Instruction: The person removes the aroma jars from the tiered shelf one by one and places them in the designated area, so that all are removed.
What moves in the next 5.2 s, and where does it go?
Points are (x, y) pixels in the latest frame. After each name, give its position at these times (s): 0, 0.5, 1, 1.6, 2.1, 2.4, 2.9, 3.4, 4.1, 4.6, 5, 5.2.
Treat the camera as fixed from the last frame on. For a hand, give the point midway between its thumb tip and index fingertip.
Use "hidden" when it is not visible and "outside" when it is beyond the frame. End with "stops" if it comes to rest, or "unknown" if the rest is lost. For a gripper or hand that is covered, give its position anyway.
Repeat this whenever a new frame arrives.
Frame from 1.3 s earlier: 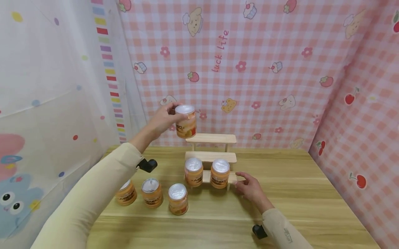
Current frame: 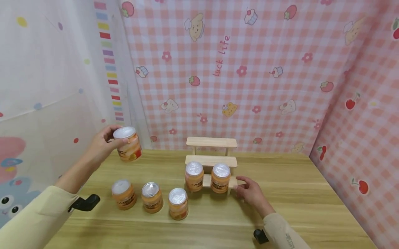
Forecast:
orange aroma jar with silver lid: (128, 145) (114, 154) (97, 164) (91, 183) (93, 194) stops
left hand: (129, 134) (115, 145) (98, 155) (92, 174) (93, 184) (95, 185) (94, 183) (93, 159) (128, 131) (159, 123) (176, 126) (179, 129)

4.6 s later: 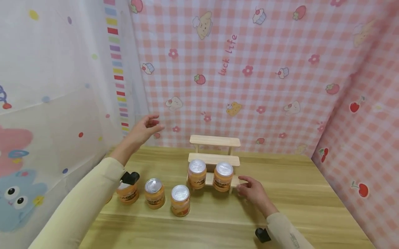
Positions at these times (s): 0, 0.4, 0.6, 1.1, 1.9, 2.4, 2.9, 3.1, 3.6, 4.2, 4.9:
orange aroma jar with silver lid: (223, 177) (223, 177) (223, 177) (223, 177) (223, 177) (223, 177) (223, 176) (223, 177) (218, 183) (213, 198) (210, 204)
left hand: (163, 120) (180, 124) (183, 127) (191, 134) (193, 137) stops
right hand: (237, 179) (240, 180) (241, 177) (239, 166) (226, 168) (222, 170) (222, 170) (221, 171) (217, 177) (212, 190) (209, 197)

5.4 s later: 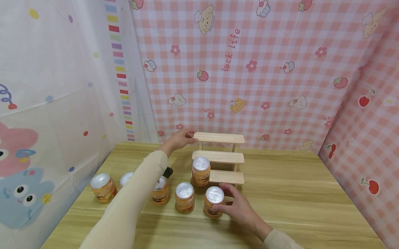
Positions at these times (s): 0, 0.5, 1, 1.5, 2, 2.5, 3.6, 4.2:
orange aroma jar with silver lid: (201, 172) (201, 172) (201, 172) (201, 171) (201, 172) (208, 167) (245, 178) (245, 196)
right hand: (214, 191) (216, 172) (209, 161) (201, 162) (200, 164) (207, 159) (243, 170) (243, 186)

